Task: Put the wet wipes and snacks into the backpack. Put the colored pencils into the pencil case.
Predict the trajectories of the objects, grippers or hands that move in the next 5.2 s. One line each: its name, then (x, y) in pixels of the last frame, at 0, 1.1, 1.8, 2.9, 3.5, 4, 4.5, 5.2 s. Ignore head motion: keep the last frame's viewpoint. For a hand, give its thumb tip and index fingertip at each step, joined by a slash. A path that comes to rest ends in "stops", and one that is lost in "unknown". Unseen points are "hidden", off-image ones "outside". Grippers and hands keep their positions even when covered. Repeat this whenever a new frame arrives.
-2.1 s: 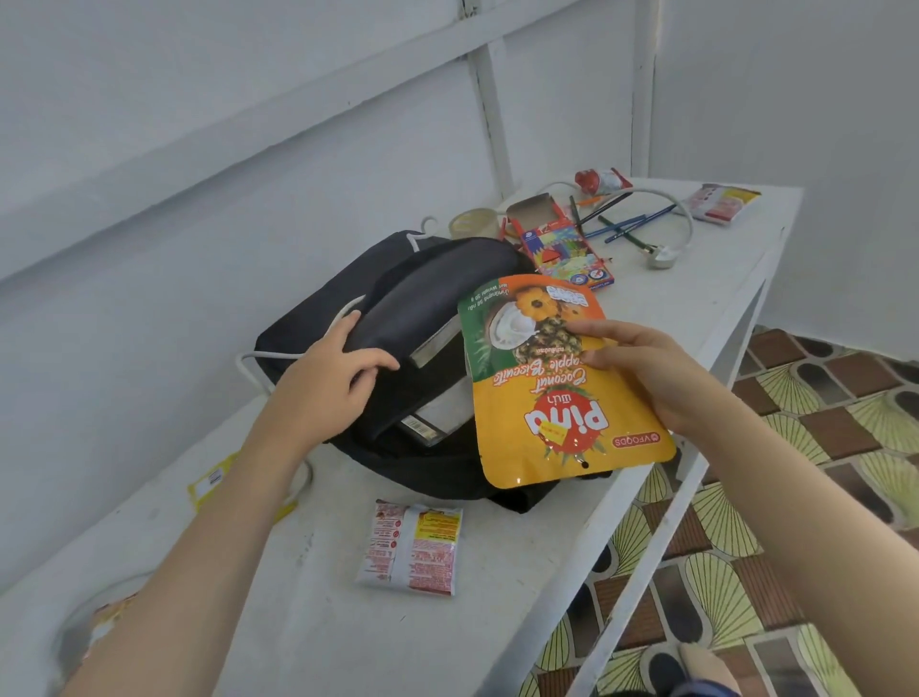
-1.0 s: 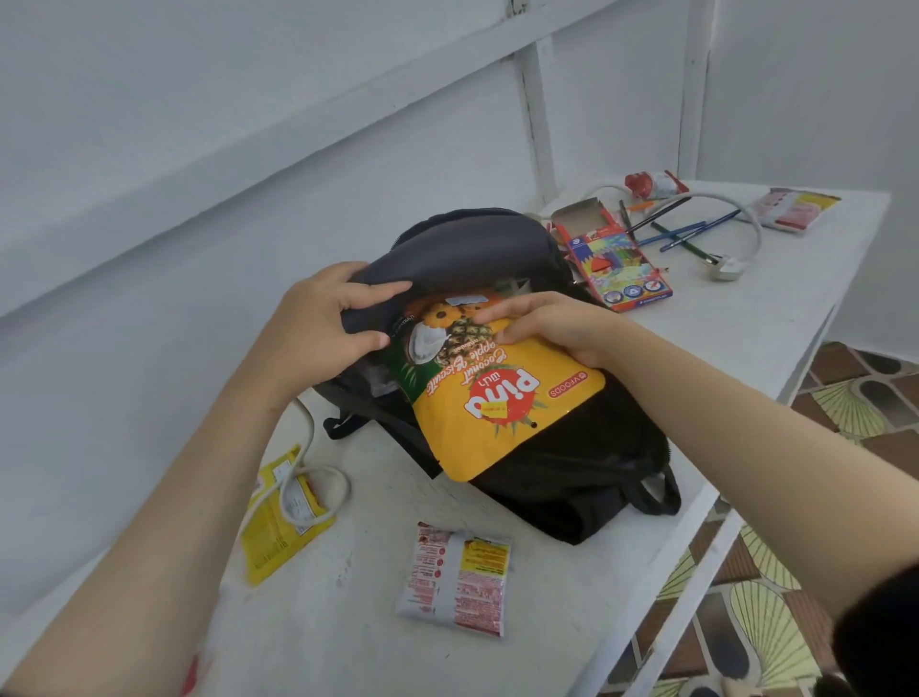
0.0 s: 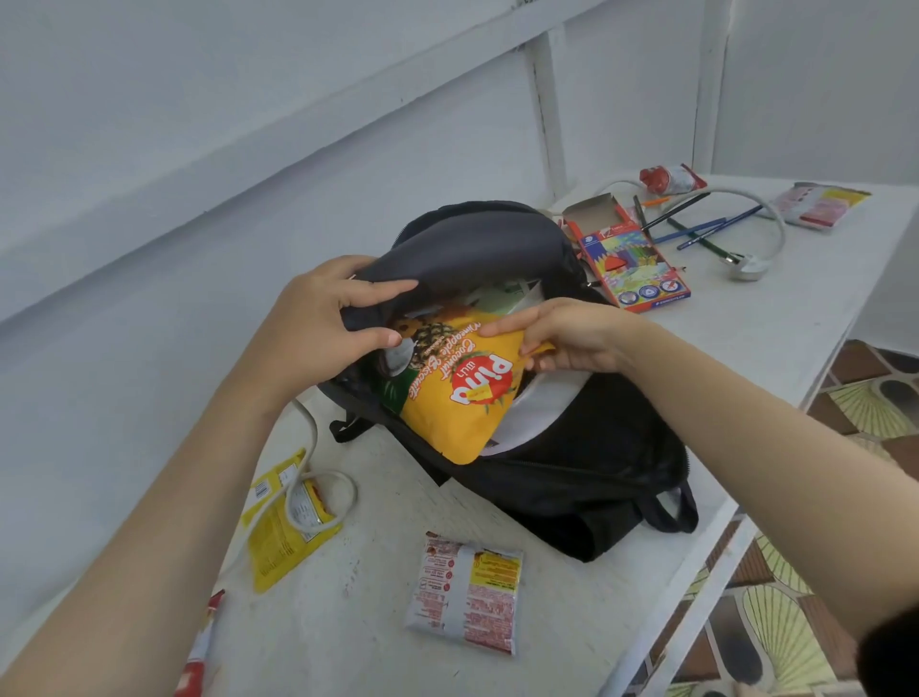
yellow pineapple biscuit pouch: (454, 377) (427, 360) (409, 353) hidden hidden hidden hidden hidden
black backpack: (514, 377) (518, 373) (522, 373) (477, 398) stops
red colored pencil box: (625, 259) (625, 259) (625, 259) (625, 259) (623, 258) (661, 258) (651, 241) (713, 219)
left hand: (396, 329)/(414, 269) (394, 327)/(410, 270) (394, 328)/(413, 271) (694, 280)/(704, 273) (747, 336)/(731, 328) (710, 280)/(673, 263) (705, 263)/(631, 247) (747, 281)/(701, 227)
right hand: (519, 352)/(480, 338) (448, 355)/(440, 323) (411, 388)/(387, 357) (675, 260)/(656, 258) (676, 245)/(626, 235) (685, 237)/(646, 232) (670, 202)/(649, 204) (761, 150)/(740, 137)

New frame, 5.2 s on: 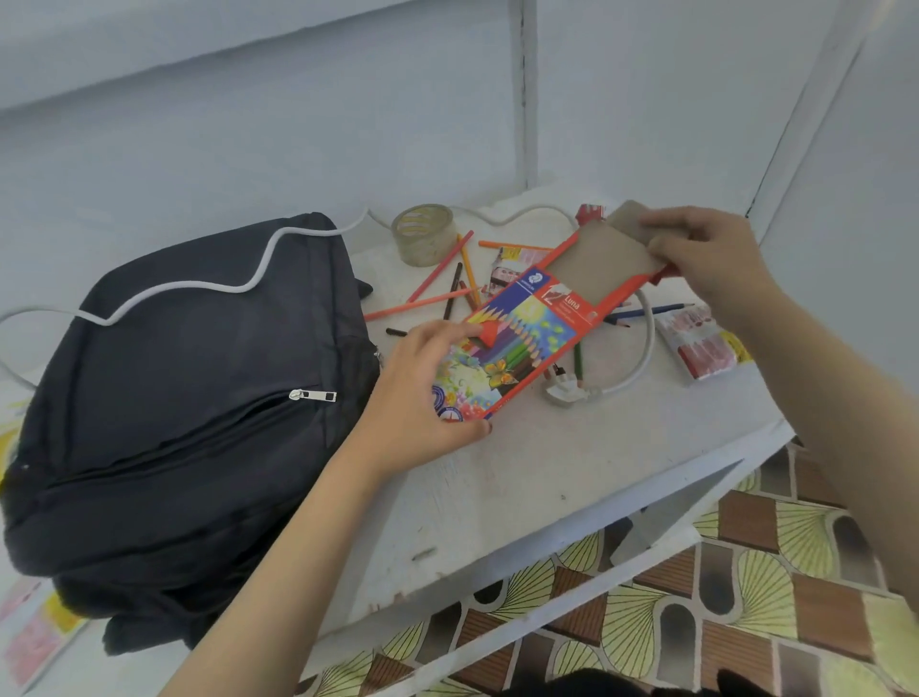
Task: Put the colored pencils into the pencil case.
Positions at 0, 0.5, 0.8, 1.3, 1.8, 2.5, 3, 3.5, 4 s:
red colored pencil box: (538, 319) (577, 444) (574, 468) (561, 477) (543, 469) (535, 446) stops
dark navy pencil: hidden (558, 302) (558, 302) (558, 302) (558, 302) (558, 302) (558, 302) (569, 300) (653, 244)
dark blue pencil: hidden (624, 329) (624, 329) (624, 329) (624, 329) (624, 329) (624, 329) (580, 311) (576, 299)
left hand: (490, 423)/(485, 331) (487, 548)/(508, 448) (483, 573)/(505, 474) (503, 546)/(501, 475) (618, 448)/(625, 385) (603, 412)/(603, 359) (536, 342)/(548, 319) (557, 320)/(553, 306) (505, 300)/(519, 298)
right hand: (658, 248)/(639, 220) (719, 363)/(705, 362) (717, 407)/(699, 403) (702, 422)/(684, 401) (683, 422)/(660, 385) (656, 379)/(630, 335) (648, 304)/(630, 301) (608, 304)/(611, 305) (707, 215)/(713, 216)

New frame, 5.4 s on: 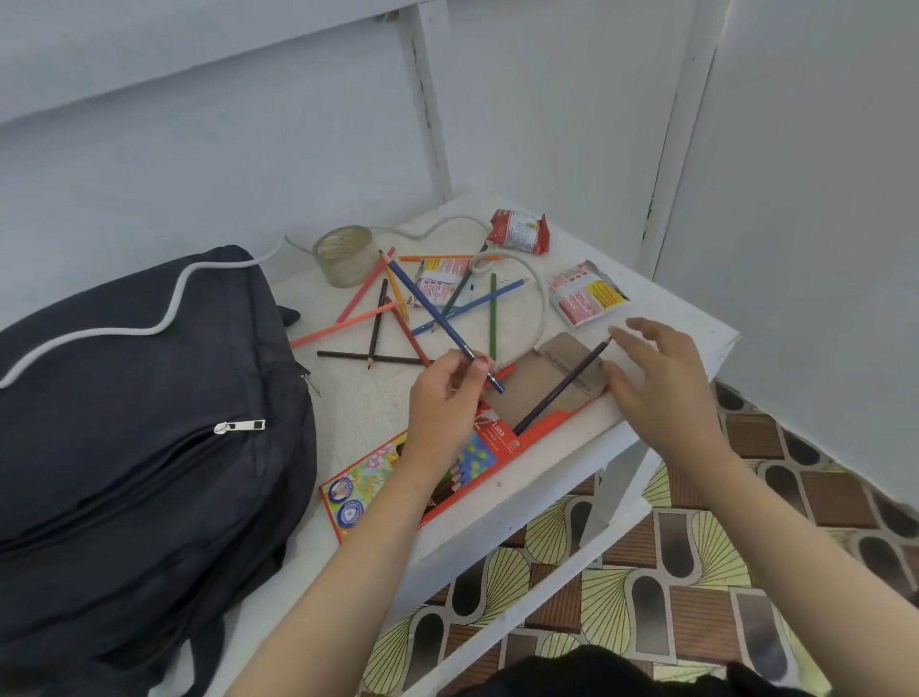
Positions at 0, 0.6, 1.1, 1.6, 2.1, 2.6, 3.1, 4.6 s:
dark navy pencil: (561, 387) (547, 408) (547, 408) (543, 416) (541, 425) (541, 425) (541, 425) hidden
dark blue pencil: (442, 322) (546, 361) (543, 390) (528, 419) hidden hidden hidden hidden
light blue pencil: (468, 308) (468, 308) (468, 308) (468, 308) (468, 308) (468, 308) (474, 304) (542, 405)
dark red pencil: (411, 336) (411, 336) (411, 336) (411, 336) (411, 336) (412, 349) (368, 303) (501, 325)
left hand: (481, 356)/(498, 362) (527, 394)/(525, 377) (538, 416)/(529, 396) (547, 434)/(532, 405) (512, 387)/(519, 386) (415, 361)/(428, 356) (365, 309)/(374, 290) (509, 319)/(517, 286)
right hand: (611, 365)/(611, 332) (617, 385)/(602, 362) (611, 376)/(598, 355) (590, 389)/(576, 361) (580, 343)/(558, 341) (523, 279)/(518, 290) (502, 279)/(505, 281) (590, 389)/(585, 383)

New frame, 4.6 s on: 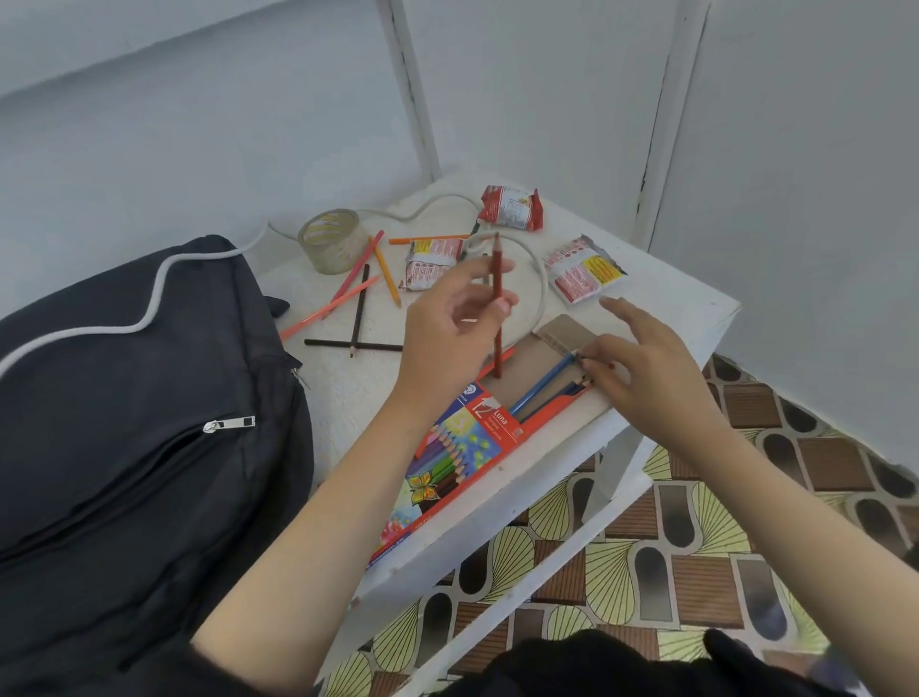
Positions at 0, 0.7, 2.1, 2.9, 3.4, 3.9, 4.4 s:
light blue pencil: (541, 385) (538, 398) (541, 407) stops
dark red pencil: (497, 305) (548, 291) (533, 397) stops
green pencil: (483, 294) (483, 294) (483, 294) (468, 286) (476, 279) (566, 272) (549, 342)
dark brown pencil: (365, 346) (365, 346) (365, 346) (372, 335) (356, 314) (381, 272) (440, 283)
left hand: (505, 299)/(512, 263) (535, 314)/(551, 274) (428, 356)/(445, 339) (398, 330)/(403, 327) (379, 300)/(386, 287) (379, 289)/(382, 260) (429, 273)/(430, 238)
right hand: (590, 367)/(585, 361) (608, 374)/(571, 362) (547, 327)/(523, 319) (481, 292)/(506, 298) (490, 287)/(507, 297) (642, 245)/(635, 240) (580, 290)/(605, 261)

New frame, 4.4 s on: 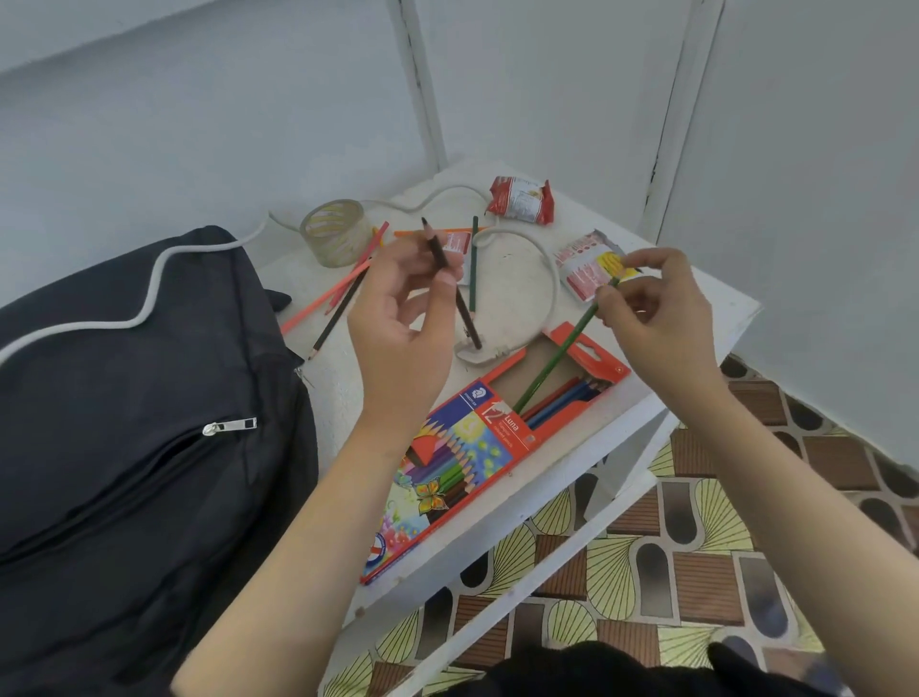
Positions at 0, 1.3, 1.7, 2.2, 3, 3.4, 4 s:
green pencil: (566, 346) (545, 396) stops
dark brown pencil: (452, 285) (551, 327) (545, 380) (534, 391) stops
dark green pencil: (474, 267) (474, 267) (474, 267) (474, 267) (459, 264) (589, 286) (610, 286)
yellow pencil: (389, 262) (389, 262) (389, 262) (389, 262) (385, 255) (415, 240) (425, 208)
left hand: (440, 272)/(442, 235) (550, 332)/(556, 296) (540, 380)/(551, 367) (440, 314)/(458, 295) (386, 288)/(401, 285) (406, 251)/(412, 244) (402, 170)/(411, 152)
right hand: (596, 290)/(624, 260) (612, 357)/(604, 320) (611, 362)/(578, 339) (552, 295)/(539, 304) (489, 256)/(497, 258) (650, 243)/(661, 232) (633, 259)/(666, 209)

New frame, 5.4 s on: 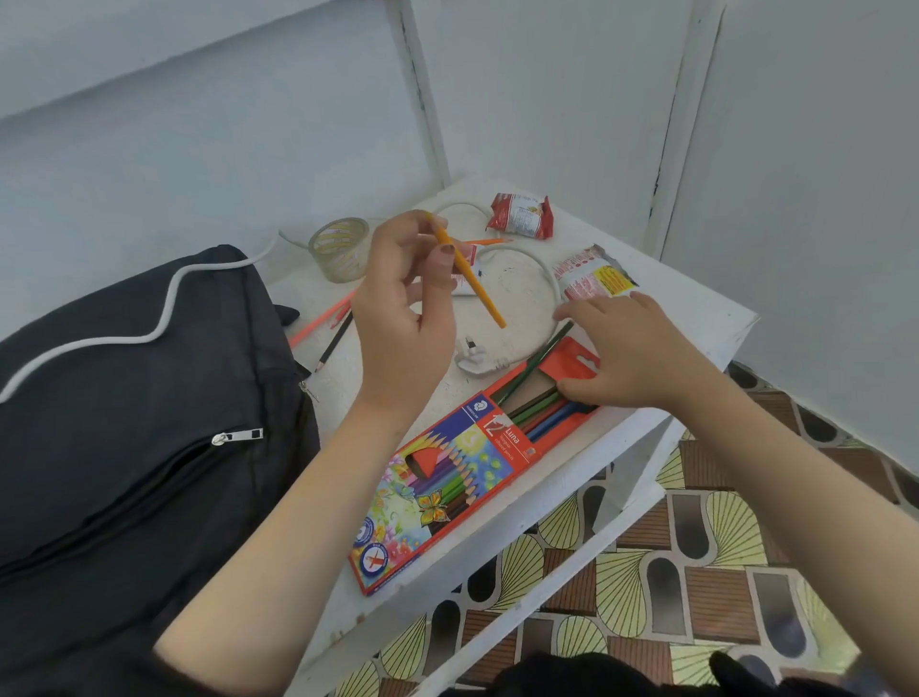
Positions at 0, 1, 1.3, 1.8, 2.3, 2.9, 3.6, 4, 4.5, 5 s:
dark green pencil: (534, 364) (523, 373) (529, 384) (535, 393) stops
yellow pencil: (468, 273) (455, 286) (456, 291) (499, 297) (533, 299) (546, 356) (533, 388) stops
salmon pink pencil: (327, 315) (327, 315) (327, 315) (327, 315) (327, 315) (327, 315) (327, 315) (327, 315) (333, 290) (338, 290)
left hand: (436, 239)/(440, 220) (419, 250)/(421, 231) (420, 256)/(421, 232) (478, 265)/(483, 243) (532, 291)/(540, 232) (534, 365)/(552, 346) (523, 407)/(518, 392) (450, 346)/(463, 339) (342, 298)/(350, 274) (342, 295)/(352, 289)
right hand: (559, 379)/(551, 315) (573, 359)/(556, 343) (587, 358)/(562, 335) (592, 383)/(573, 376) (588, 378)/(565, 371) (599, 370)/(589, 320) (579, 379)/(555, 363) (543, 315)/(533, 326) (512, 235)/(499, 224) (506, 225)/(507, 228)

